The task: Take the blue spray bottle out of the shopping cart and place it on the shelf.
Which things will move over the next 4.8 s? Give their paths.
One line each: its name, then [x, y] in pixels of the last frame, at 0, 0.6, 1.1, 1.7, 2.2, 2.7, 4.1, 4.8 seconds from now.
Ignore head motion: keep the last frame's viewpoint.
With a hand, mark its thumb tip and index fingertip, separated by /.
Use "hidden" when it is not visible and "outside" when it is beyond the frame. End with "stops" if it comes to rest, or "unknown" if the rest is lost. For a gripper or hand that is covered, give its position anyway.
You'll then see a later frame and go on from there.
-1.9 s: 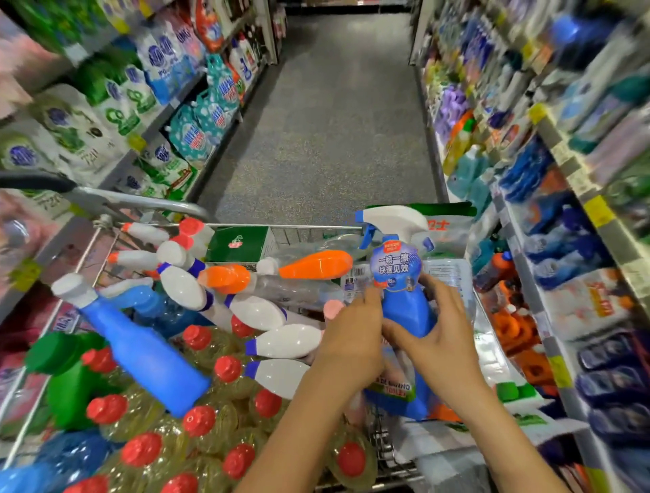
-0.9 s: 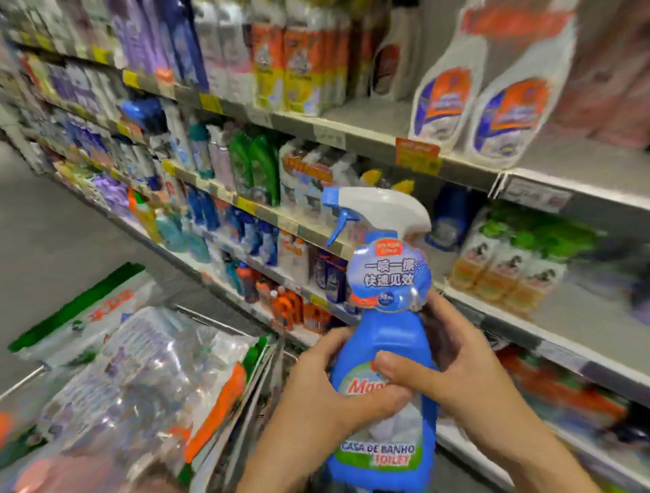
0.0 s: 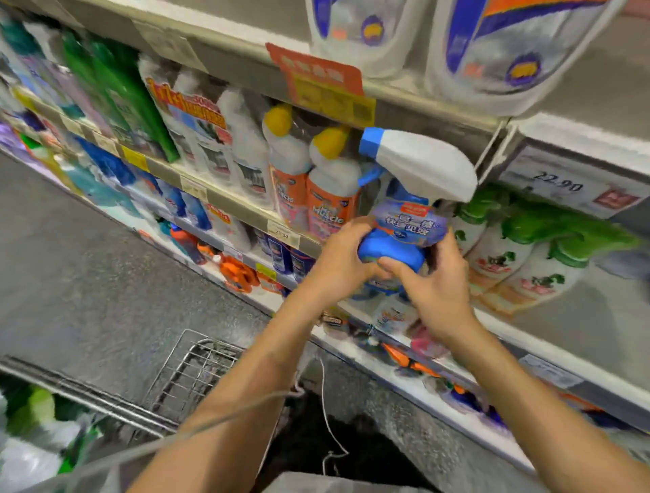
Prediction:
blue toilet cleaner spray bottle: [394, 247] [407, 222] [411, 209] [409, 199] stops
left hand: [387, 274]/[374, 242] [385, 224]/[394, 209] [404, 196]/[404, 185] [392, 211]/[390, 185] [358, 230]/[374, 232] [105, 380]/[116, 368] unknown
right hand: [382, 261]/[404, 223] [395, 227]/[424, 211] [392, 245]/[417, 218] [397, 240]/[412, 211] [378, 242]/[381, 229] [155, 390]/[157, 356] unknown

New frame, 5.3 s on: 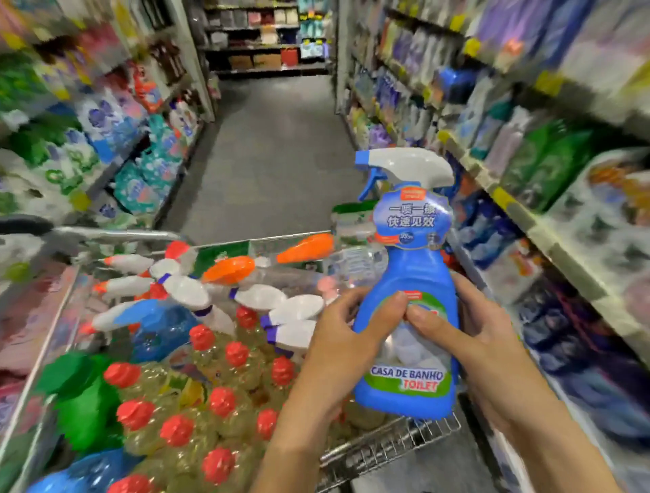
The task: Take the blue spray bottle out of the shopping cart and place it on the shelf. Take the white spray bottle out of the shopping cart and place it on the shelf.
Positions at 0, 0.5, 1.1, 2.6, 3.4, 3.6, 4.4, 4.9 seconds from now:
blue toilet cleaner spray bottle: [409, 300] outside outside outside outside stops
left hand: [413, 301]/[401, 301] outside outside outside outside [589, 314]/[598, 306] [192, 351]/[180, 338] [161, 332]/[152, 322]
right hand: [406, 326]/[406, 275] outside outside outside outside [590, 321]/[590, 313] [239, 317]/[238, 288] [187, 315]/[207, 290]

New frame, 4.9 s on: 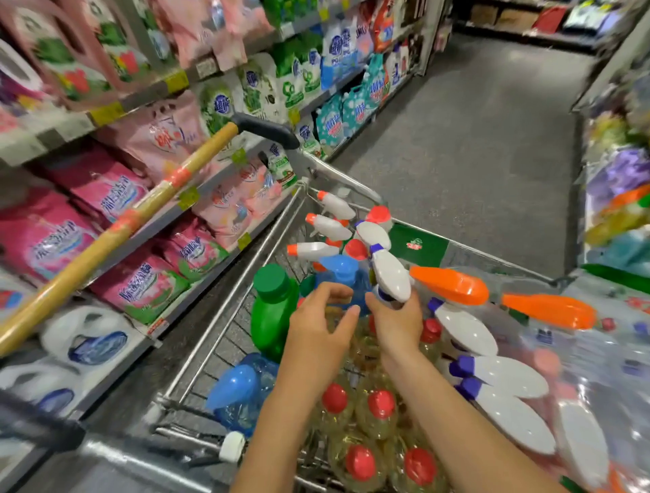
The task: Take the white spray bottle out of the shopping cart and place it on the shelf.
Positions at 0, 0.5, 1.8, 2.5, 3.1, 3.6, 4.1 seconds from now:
white spray bottle with purple nozzle: [388, 305] [393, 311] outside hidden hidden hidden hidden
left hand: [357, 307]/[356, 295] [355, 300]/[359, 291] [630, 392]/[578, 346] unknown
right hand: [369, 292]/[392, 276] [376, 284]/[392, 273] outside unknown

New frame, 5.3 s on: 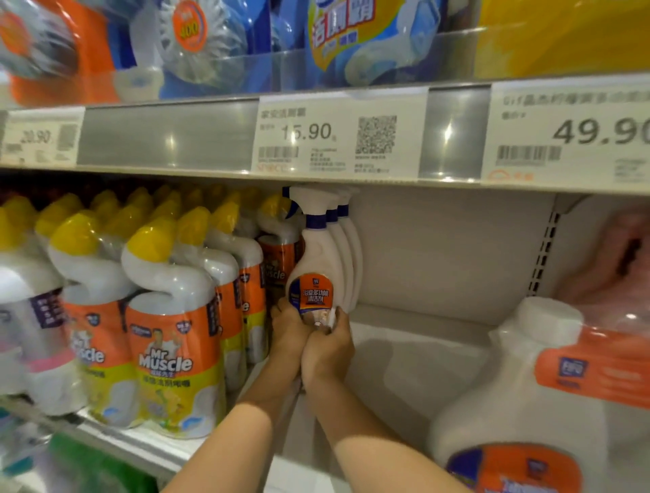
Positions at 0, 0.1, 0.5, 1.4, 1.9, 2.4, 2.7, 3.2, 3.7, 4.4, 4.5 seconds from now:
white spray bottle with purple nozzle: [316, 276] [316, 278] [337, 281] stops
left hand: [312, 315]/[291, 304] [314, 310]/[299, 301] [285, 374]/[292, 375] unknown

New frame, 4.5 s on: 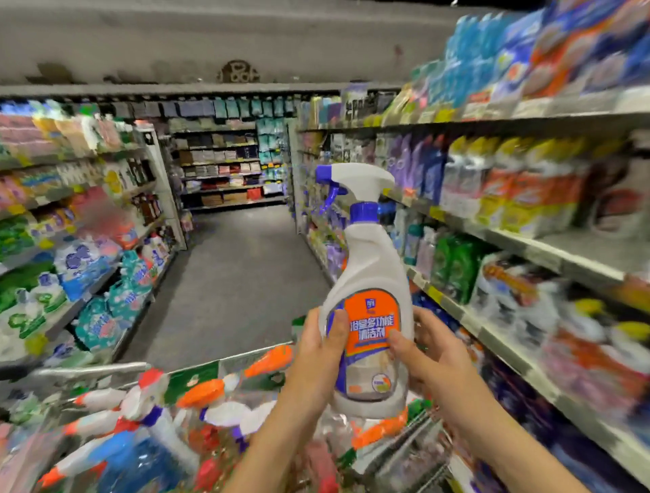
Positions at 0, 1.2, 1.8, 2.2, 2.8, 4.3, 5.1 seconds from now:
white spray bottle with purple nozzle: [368, 305] [611, 199] [625, 202] [633, 195] [623, 196] hidden hidden
left hand: [346, 315]/[351, 311] [609, 195]/[598, 198] [621, 216]/[614, 193] [627, 204]/[627, 194] [614, 213]/[603, 193] [394, 365]/[399, 370] [198, 463]/[199, 455]
right hand: [388, 331]/[383, 309] [619, 204]/[625, 200] [610, 218]/[641, 210] [619, 207]/outside [614, 204]/outside [422, 353]/[419, 350] [258, 452]/[274, 406]

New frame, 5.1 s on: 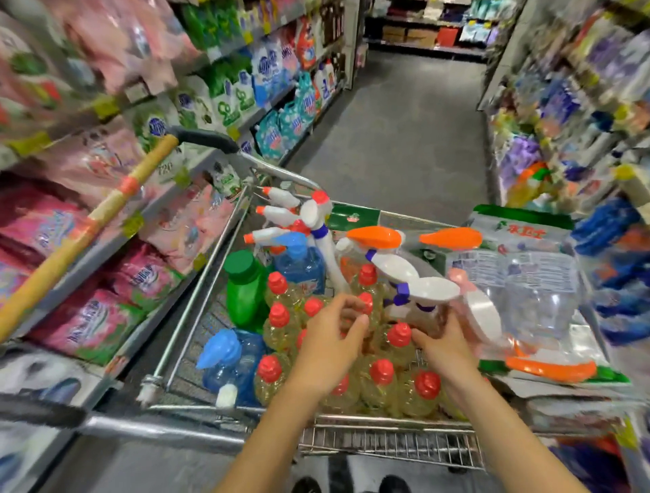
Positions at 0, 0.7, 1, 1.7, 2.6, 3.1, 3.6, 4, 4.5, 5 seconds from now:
white spray bottle with purple nozzle: [427, 320] [416, 321] [451, 265] [379, 162] outside outside outside outside outside outside
left hand: [367, 315]/[371, 309] [367, 294]/[366, 281] [400, 282]/[392, 245] [365, 195]/[357, 181] outside outside outside outside outside outside
right hand: [407, 328]/[433, 297] [411, 319]/[418, 303] [451, 248]/[462, 215] [411, 220]/[397, 190] outside unknown

